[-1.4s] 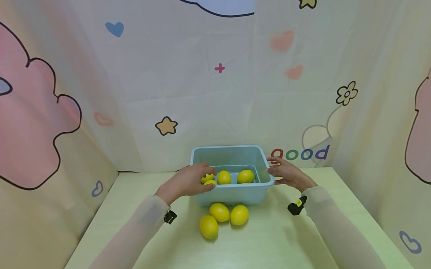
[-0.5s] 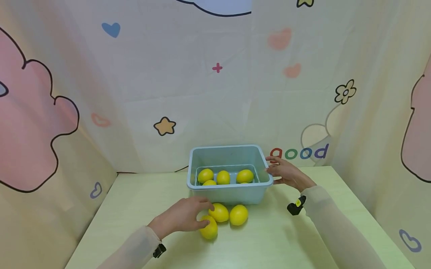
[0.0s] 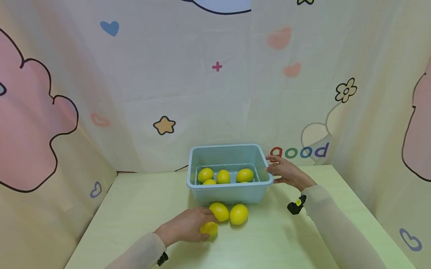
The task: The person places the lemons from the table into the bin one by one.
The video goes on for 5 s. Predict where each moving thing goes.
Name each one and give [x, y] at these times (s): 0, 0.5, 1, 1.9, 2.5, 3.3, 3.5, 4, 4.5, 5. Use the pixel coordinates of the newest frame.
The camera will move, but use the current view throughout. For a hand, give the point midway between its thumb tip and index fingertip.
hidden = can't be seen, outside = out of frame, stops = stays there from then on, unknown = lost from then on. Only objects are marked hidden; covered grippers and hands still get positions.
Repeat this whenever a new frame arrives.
yellow lemon: [209, 229] [209, 231] [209, 236] [208, 236] [205, 214] [206, 177] [208, 168] [215, 149] [218, 139] [218, 141]
left hand: [216, 223] [216, 225] [217, 235] [217, 232] [214, 209] [214, 175] [216, 168] [223, 151] [227, 143] [226, 144]

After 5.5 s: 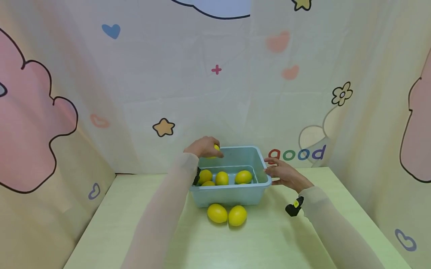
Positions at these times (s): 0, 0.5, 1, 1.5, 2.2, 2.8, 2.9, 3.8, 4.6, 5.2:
yellow lemon: [215, 149] [212, 161] hidden hidden hidden hidden hidden hidden hidden hidden
left hand: [224, 151] [225, 155] [224, 156] [224, 153] [223, 156] [221, 165] [222, 167] [223, 193] [228, 214] [227, 215]

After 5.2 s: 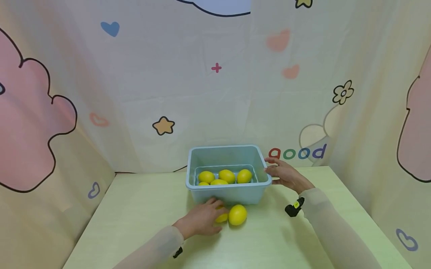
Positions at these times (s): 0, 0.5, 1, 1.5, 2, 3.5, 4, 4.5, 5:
yellow lemon: [220, 215] [220, 223] [218, 228] [218, 232] [219, 227] [214, 173] [217, 157] [213, 144] [211, 146]
left hand: [227, 214] [227, 216] [225, 225] [223, 230] [225, 225] [222, 173] [225, 160] [222, 149] [222, 148]

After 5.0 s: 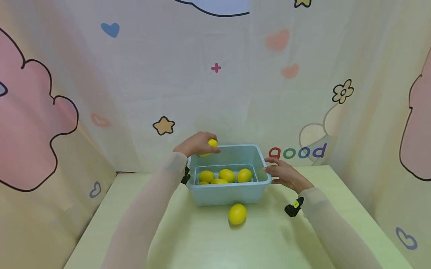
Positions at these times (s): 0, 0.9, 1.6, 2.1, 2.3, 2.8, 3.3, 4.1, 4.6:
yellow lemon: [211, 146] [211, 151] [215, 176] hidden hidden hidden hidden hidden hidden
left hand: [221, 148] [223, 148] [224, 146] [224, 145] [224, 145] [225, 152] [226, 162] [239, 194] [242, 207]

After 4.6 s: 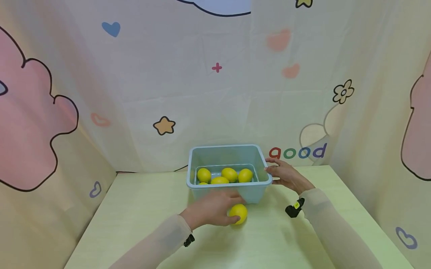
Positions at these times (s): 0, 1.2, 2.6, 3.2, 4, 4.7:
yellow lemon: [238, 214] [241, 216] [239, 220] [239, 215] [240, 211] [232, 189]
left hand: [243, 207] [246, 211] [242, 221] [245, 215] [246, 209] [240, 188]

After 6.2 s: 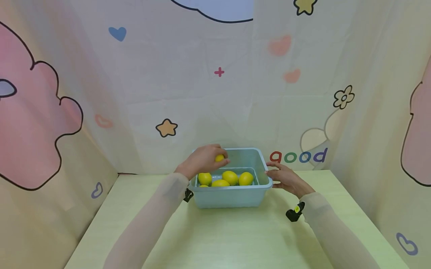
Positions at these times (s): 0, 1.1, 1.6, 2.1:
yellow lemon: [219, 158] [217, 152] [218, 155] [218, 175]

